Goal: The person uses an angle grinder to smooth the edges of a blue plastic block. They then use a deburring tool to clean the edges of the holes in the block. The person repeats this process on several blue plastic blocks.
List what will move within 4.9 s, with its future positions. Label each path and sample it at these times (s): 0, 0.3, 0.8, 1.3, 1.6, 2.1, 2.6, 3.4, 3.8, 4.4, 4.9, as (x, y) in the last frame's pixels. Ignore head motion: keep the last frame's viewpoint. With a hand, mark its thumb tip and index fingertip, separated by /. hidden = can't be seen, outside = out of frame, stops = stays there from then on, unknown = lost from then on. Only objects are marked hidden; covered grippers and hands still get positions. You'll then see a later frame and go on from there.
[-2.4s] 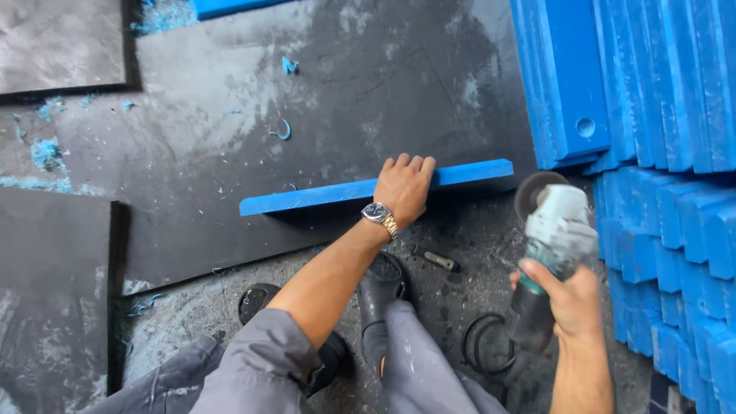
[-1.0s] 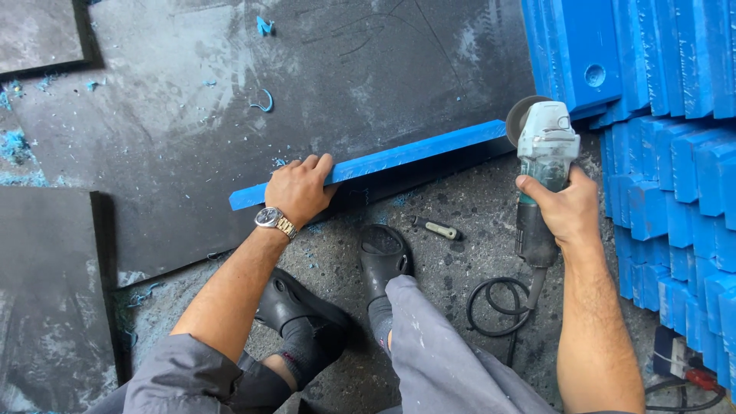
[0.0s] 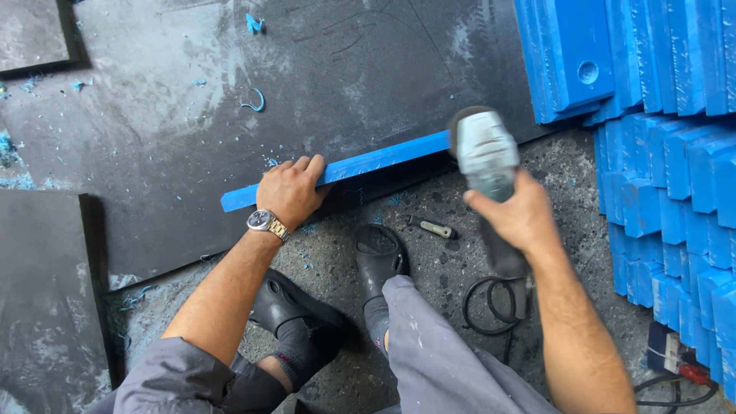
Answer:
angle grinder: (492, 184) (504, 176) (545, 179) (524, 182) (506, 186) (479, 180) (421, 202) (457, 174) (376, 203) (358, 204) (340, 211)
blue plastic block with two holes: (362, 164) (364, 163) (359, 165) (424, 146) (430, 147) (419, 141) (426, 134) (415, 131) (406, 132) stops
left hand: (323, 182)/(313, 170) (327, 184)/(316, 171) (329, 184)/(314, 173) (379, 163)/(382, 152) (327, 183)/(330, 176) (311, 188)/(318, 166) (313, 185)/(317, 165) (309, 189)/(302, 164) (306, 184)/(292, 163) stops
right hand: (468, 197)/(494, 177) (481, 185)/(507, 168) (522, 179)/(538, 172) (503, 189)/(517, 175) (485, 192)/(506, 175) (453, 188)/(483, 172) (403, 222)/(429, 195) (430, 188)/(457, 163) (360, 227)/(386, 197) (348, 233)/(372, 199) (331, 242)/(353, 201)

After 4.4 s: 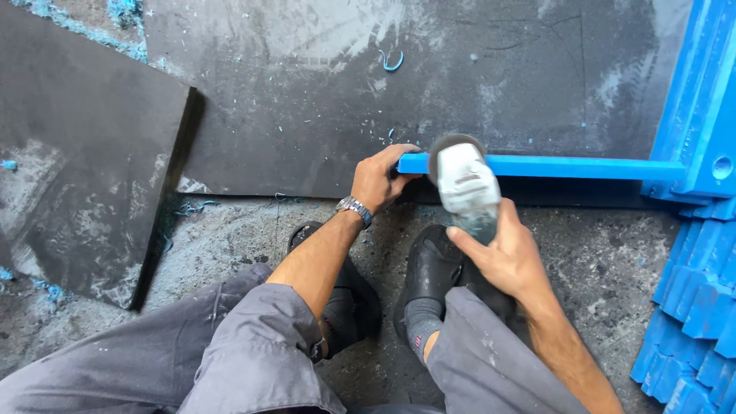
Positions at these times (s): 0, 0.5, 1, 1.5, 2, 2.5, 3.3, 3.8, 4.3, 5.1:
angle grinder: (471, 213) (456, 212) (459, 219) (609, 246) (557, 241) (694, 252) (631, 238) (640, 279) (657, 287) (731, 341)
blue plastic block with two holes: (538, 167) (538, 168) (541, 171) (544, 173) (565, 173) (566, 174) (506, 157) (525, 114) outside (694, 139)
left hand: (412, 171)/(417, 147) (409, 170)/(415, 146) (414, 172)/(417, 151) (415, 172)/(421, 150) (452, 177)/(457, 159) (455, 179)/(457, 157) (409, 167)/(413, 145) (415, 152)/(411, 125) (562, 95)/(662, 17) (643, 196)/outside
right hand: (453, 236)/(483, 214) (439, 237)/(469, 208) (444, 243)/(464, 213) (592, 241)/(594, 235) (544, 249)/(556, 231) (689, 238)/(687, 241) (623, 228)/(619, 222) (633, 276)/(627, 268) (638, 297)/(645, 271) (667, 370)/(725, 318)

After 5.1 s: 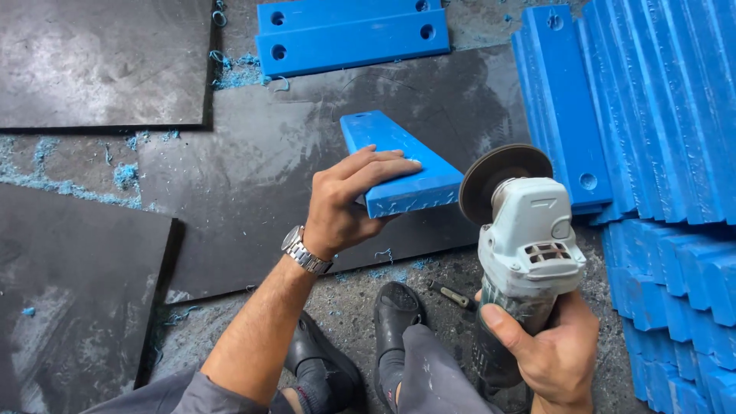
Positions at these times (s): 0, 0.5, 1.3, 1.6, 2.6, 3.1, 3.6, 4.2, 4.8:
angle grinder: (520, 276) (525, 279) (498, 283) (519, 275) (559, 287) (492, 318) (594, 318) (537, 311) (501, 291)
blue plastic block with two holes: (398, 159) (395, 158) (389, 154) (386, 151) (388, 152) (393, 165) (420, 155) (383, 203) (380, 227)
left hand: (407, 197)/(415, 163) (404, 198)/(414, 167) (407, 197)/(422, 164) (402, 193)/(419, 155) (398, 201)/(422, 158) (424, 233)/(424, 189) (396, 158)/(387, 126) (396, 208)/(395, 190) (375, 236)/(383, 217)
right hand: (489, 311)/(517, 263) (491, 308)/(521, 263) (472, 321)/(506, 263) (485, 321)/(521, 257) (526, 332)/(566, 272) (497, 384)/(502, 299) (586, 332)/(586, 308) (540, 317)/(528, 303) (495, 296)/(494, 286)

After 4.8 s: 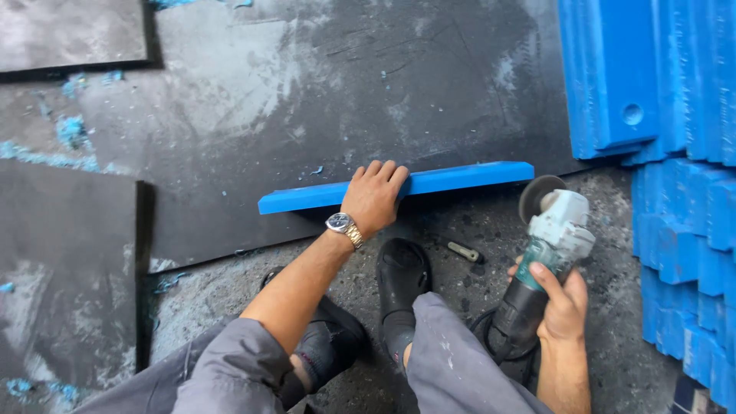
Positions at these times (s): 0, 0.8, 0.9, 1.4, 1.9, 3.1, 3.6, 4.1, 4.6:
angle grinder: (543, 262) (564, 284) (566, 274) (567, 254) (560, 266) stops
blue plastic block with two holes: (397, 185) (409, 211) (404, 210) (377, 180) (375, 180) (337, 183) (334, 181) (344, 194) (346, 192)
deburring tool: (462, 251) (462, 251) (462, 251) (462, 251) (462, 251) (464, 151) (435, 153) (450, 165) (465, 176)
left hand: (391, 195)/(401, 173) (371, 244)/(384, 187) (374, 247)/(384, 187) (359, 229)/(351, 165) (359, 226)/(347, 164) (385, 203)/(371, 144) (384, 203)/(368, 143) (385, 220)/(379, 160) (393, 216)/(381, 156)
right hand: (534, 266)/(531, 251) (539, 303)/(577, 273) (533, 297)/(591, 274) (540, 280)/(572, 251) (514, 274)/(530, 254) (458, 158)/(470, 152) (438, 185)/(446, 182) unknown

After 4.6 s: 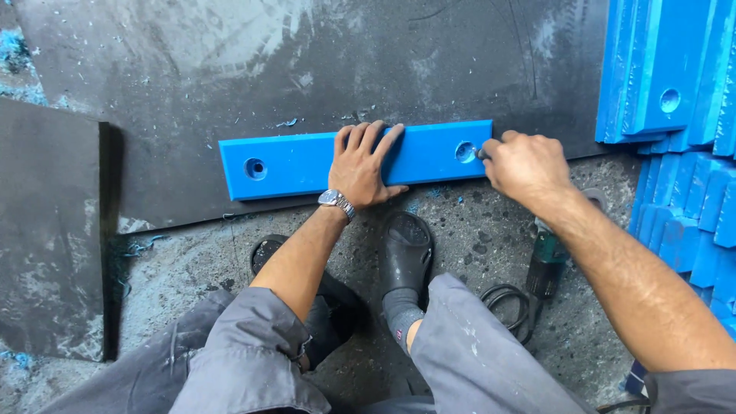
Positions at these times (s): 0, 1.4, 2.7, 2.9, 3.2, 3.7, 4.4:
blue plastic block with two holes: (357, 159) (422, 141) (461, 116) (460, 116) (459, 117) (459, 115) (471, 112)
deburring tool: (485, 154) (512, 136) (383, 125) (392, 141) (385, 136) (373, 127) (455, 225)
left hand: (404, 189)/(401, 123) (465, 167)/(459, 103) (357, 176)/(333, 112) (358, 178)/(334, 113) (355, 172)/(333, 113) (355, 177)/(332, 113) (362, 153)/(348, 97)
right hand: (487, 168)/(492, 157) (507, 140)/(506, 133) (382, 133)/(393, 123) (389, 147)/(404, 144) (365, 172)/(372, 164) (379, 125)/(390, 113) (443, 211)/(442, 202)

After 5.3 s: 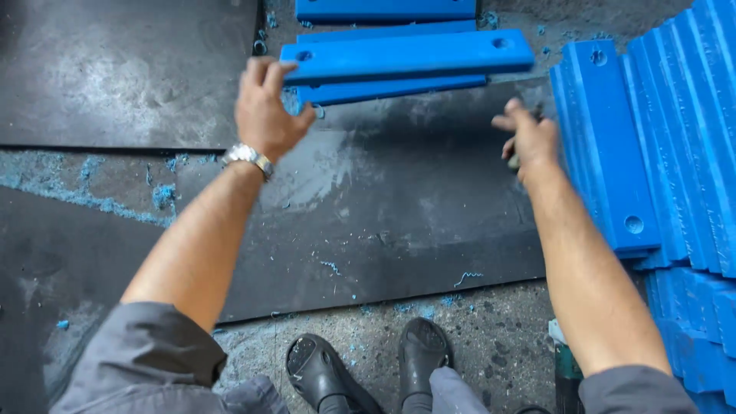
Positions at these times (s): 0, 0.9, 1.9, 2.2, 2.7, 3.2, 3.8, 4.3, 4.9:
angle grinder: (566, 362) (566, 362) (566, 362) (566, 362) (566, 362) (557, 366) (566, 316) (541, 311) (532, 300)
deburring tool: (524, 144) (619, 237) (473, 303) (469, 289) (441, 320) stops
blue plastic block with two holes: (612, 140) (598, 160) (387, 278) (380, 255) (387, 250) (387, 239) (385, 252) stops
left hand: (316, 126)/(310, 89) (413, 288)/(410, 281) (361, 270)/(380, 255) (372, 267)/(367, 252) (375, 261)/(371, 246) (373, 252)/(368, 238) (372, 262)/(372, 248) (377, 261)/(371, 248) (370, 261)/(371, 247)
right hand: (515, 111)/(504, 119) (583, 250)/(657, 244) (472, 344)/(461, 304) (454, 307)/(465, 303) (502, 373)/(530, 365) (528, 379)/(563, 383) (537, 335)/(532, 307) (519, 317)/(527, 308) (508, 305)/(523, 293)

